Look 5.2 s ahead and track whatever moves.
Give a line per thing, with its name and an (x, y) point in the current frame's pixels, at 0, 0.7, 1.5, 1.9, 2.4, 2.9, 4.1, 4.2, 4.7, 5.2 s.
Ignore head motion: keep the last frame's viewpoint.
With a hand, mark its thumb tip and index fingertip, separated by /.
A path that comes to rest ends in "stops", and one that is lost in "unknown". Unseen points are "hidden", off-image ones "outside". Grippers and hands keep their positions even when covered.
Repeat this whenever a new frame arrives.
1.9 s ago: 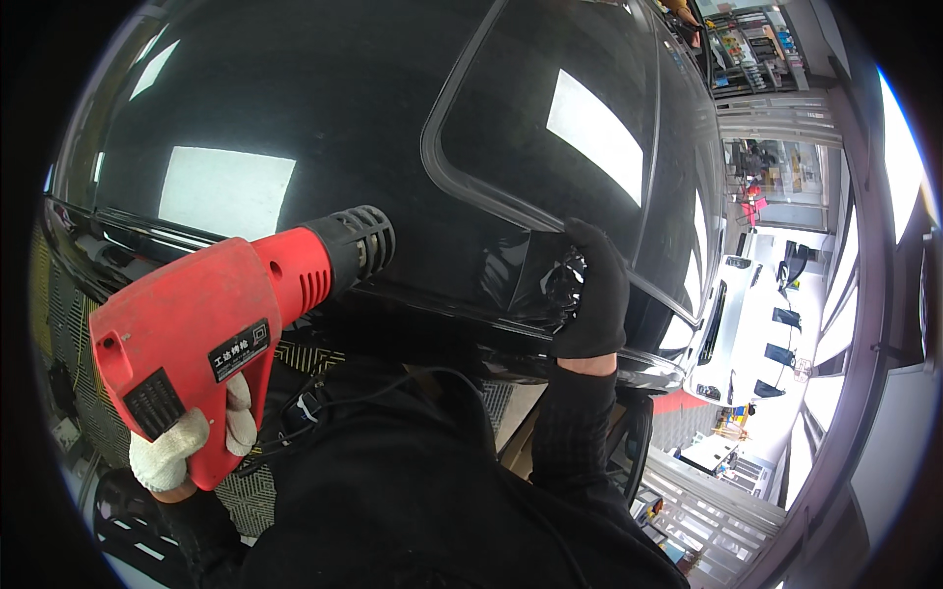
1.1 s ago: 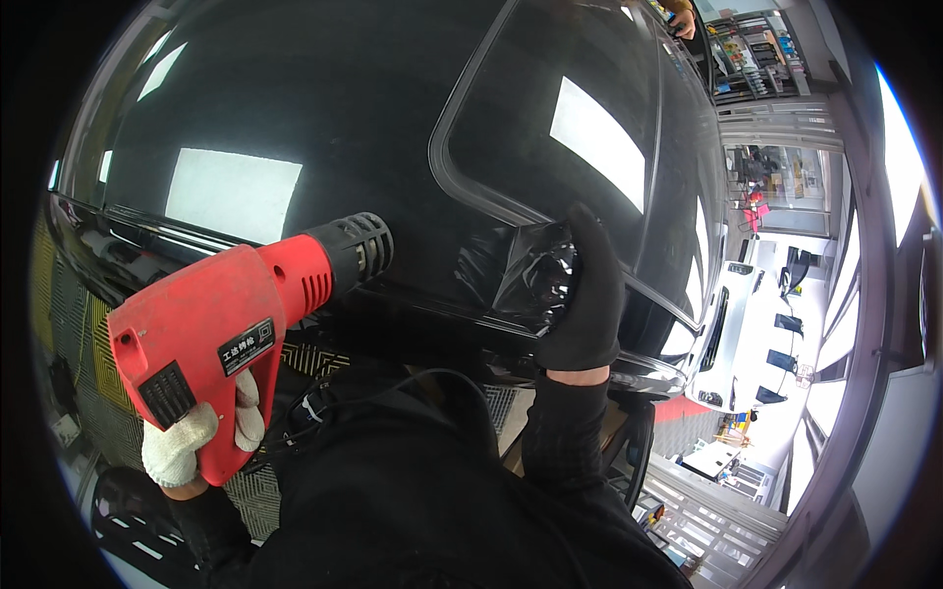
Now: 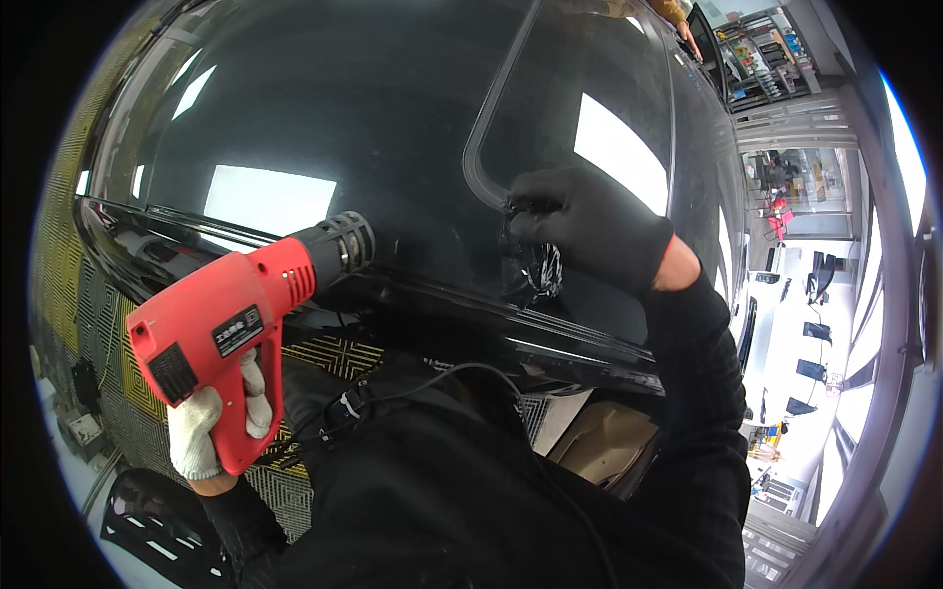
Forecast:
red heat gun: (228, 305) (210, 306) (230, 313) (239, 310) (251, 299) (255, 297) (237, 293) (242, 311) (250, 317) (241, 308)
clear plastic film: (533, 265) (490, 260) (561, 272) (556, 263) (541, 287) (547, 304) (555, 318) stops
left hand: (206, 397)/(233, 343) (191, 402)/(219, 343) (204, 400)/(229, 344) (214, 402)/(238, 346) (220, 386)/(251, 334) (217, 393)/(250, 345) (199, 401)/(231, 332) (202, 412)/(230, 338) (201, 429)/(231, 338) (186, 416)/(217, 322)
right hand: (521, 224)/(515, 205) (489, 256)/(517, 245) (559, 265)/(587, 252) (546, 250)/(574, 254) (541, 249)/(534, 253) (553, 283)/(549, 269) (578, 283)/(550, 275) (583, 283)/(555, 277) (591, 284)/(568, 273) (584, 262)/(577, 295)

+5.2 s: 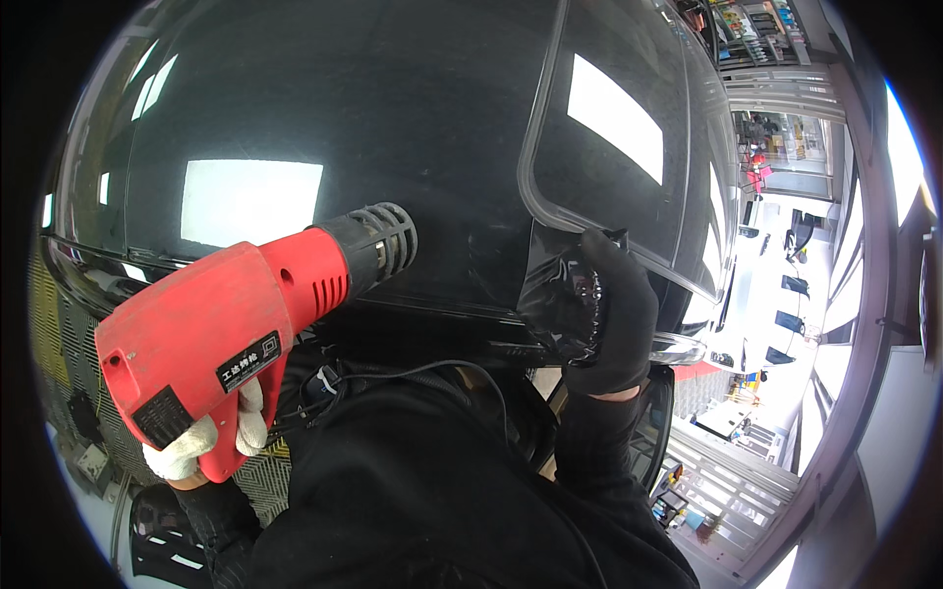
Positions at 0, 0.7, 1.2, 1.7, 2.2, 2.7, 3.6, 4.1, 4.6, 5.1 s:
red heat gun: (228, 317) (228, 323) (216, 311) (239, 305) (212, 319) (194, 322) (201, 323) (179, 345) (190, 355) (203, 353)
clear plastic film: (563, 294) (556, 298) (482, 281) (511, 285) (537, 283) (555, 281) (515, 255) (526, 248) (475, 236) (507, 273)
left hand: (195, 449)/(205, 335) (202, 434)/(219, 341) (189, 409)/(212, 336) (212, 403)/(235, 337) (193, 424)/(219, 352) (174, 426)/(190, 345) (184, 421)/(188, 345) (176, 450)/(180, 358) (199, 473)/(200, 385) (198, 462)/(200, 382)
right hand: (594, 236)/(588, 271) (595, 238)/(572, 246) (496, 283)/(483, 277) (512, 272)/(538, 252) (544, 290)/(562, 280) (564, 264)/(573, 260) (504, 259)/(553, 233) (525, 240)/(546, 232) (459, 219)/(471, 237) (525, 225)/(513, 251)

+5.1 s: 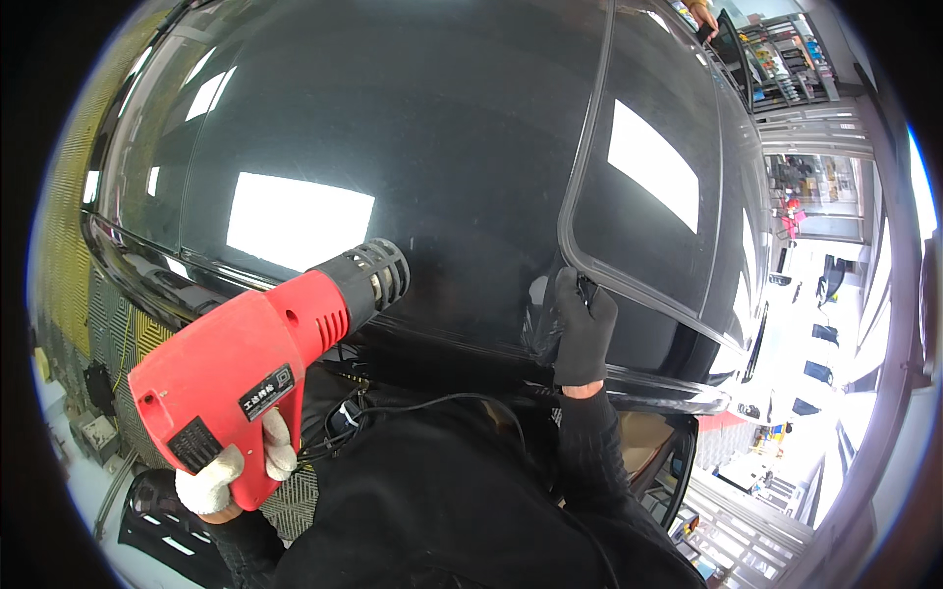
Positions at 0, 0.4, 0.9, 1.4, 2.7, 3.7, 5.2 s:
red heat gun: (248, 356) (244, 352) (242, 351) (251, 356) (233, 359) (116, 418) (627, 25)
clear plastic film: (545, 317) (542, 318) (538, 313) (532, 299) (524, 279) (538, 290) (538, 290)
left hand: (228, 455)/(240, 382) (212, 437)/(220, 362) (219, 456)/(237, 367) (229, 465)/(246, 380) (210, 460)/(205, 379) (162, 512)/(162, 426) (166, 132)/(406, 20)
right hand: (565, 272)/(552, 296) (577, 265)/(557, 287) (583, 252)/(562, 280) (586, 245)/(565, 270) (614, 200)/(587, 215) (597, 267)/(620, 276) (591, 241)/(526, 178)

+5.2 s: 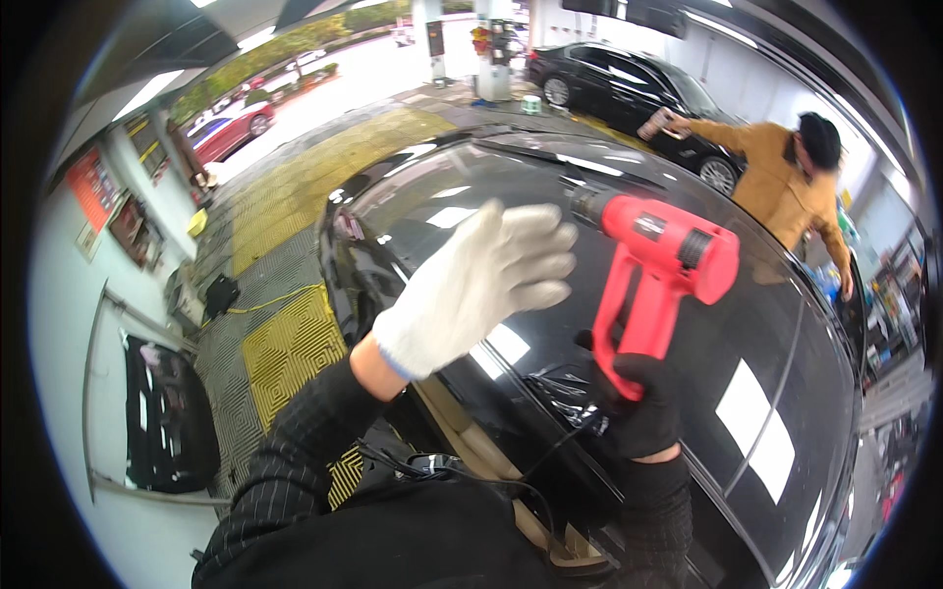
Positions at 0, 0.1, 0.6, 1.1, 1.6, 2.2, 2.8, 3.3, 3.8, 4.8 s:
red heat gun: (663, 240) (664, 237) (662, 234) (660, 245) (657, 239) (528, 265) (387, 294) (405, 323) (395, 314) (409, 310)
clear plastic film: (567, 395) (567, 395) (567, 395) (567, 395) (567, 395) (567, 395) (598, 416) (608, 428) (592, 411) (547, 376)
left hand: (485, 204)/(554, 217) (467, 125)/(560, 134) (575, 22)/outside (643, 145)/(682, 77) (638, 45)/(657, 30) (549, 330)/(549, 312) (370, 325)/(381, 328) (384, 357)/(391, 330) (373, 335)/(384, 331) (385, 333)/(396, 326)
right hand: (620, 366)/(601, 330) (645, 356)/(615, 316) (668, 347)/(631, 303) (661, 347)/(615, 326) (653, 346)/(607, 337) (482, 383)/(570, 297) (604, 438)/(637, 416) (592, 439)/(657, 404) (613, 415)/(615, 411) (568, 407)/(554, 366)

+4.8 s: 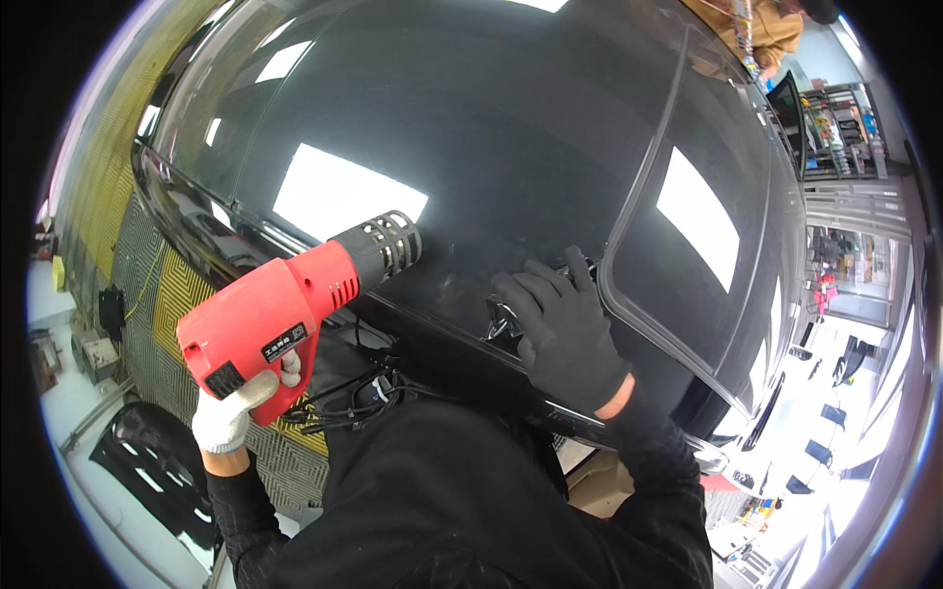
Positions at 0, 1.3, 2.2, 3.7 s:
red heat gun: (274, 309) (284, 363) (291, 366) (270, 355)
clear plastic film: (508, 315) (568, 263) (477, 311) (575, 258)
left hand: (273, 383)/(273, 336) (284, 451)/(256, 390) (285, 451)/(258, 400) (254, 439)/(241, 368)
right hand: (538, 326)/(507, 283) (468, 316)/(525, 319) (466, 284)/(523, 294) (518, 263)/(529, 297)

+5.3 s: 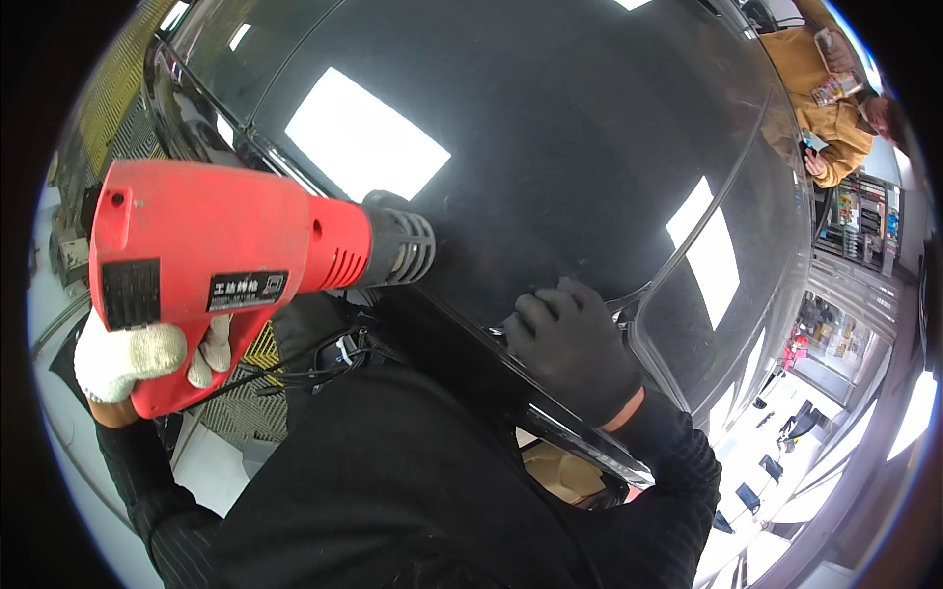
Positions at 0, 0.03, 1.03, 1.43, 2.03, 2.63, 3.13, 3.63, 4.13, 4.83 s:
red heat gun: (236, 247) (237, 249) (230, 281) (221, 303) (218, 272) (710, 77) (858, 205) (853, 192) (760, 126) (723, 120)
clear plastic film: (622, 309) (623, 311) (622, 284) (615, 288) (614, 282) (590, 275) (567, 269) (564, 273) (568, 277) (604, 286)
left hand: (168, 352)/(197, 276) (172, 356)/(201, 281) (191, 397)/(207, 324) (169, 413)/(178, 344) (185, 408)/(204, 326) (573, 307)/(616, 174) (491, 289)/(494, 232) (477, 285)/(478, 272) (495, 294)/(492, 281) (542, 304)/(544, 291)
right hand: (527, 344)/(522, 315) (529, 344)/(523, 316) (527, 321)/(531, 320) (513, 313)/(498, 296) (509, 298)/(507, 288) (510, 400)/(517, 201) (834, 295)/(848, 252) (873, 336)/(878, 264) (824, 260)/(806, 172) (800, 248)/(776, 175)

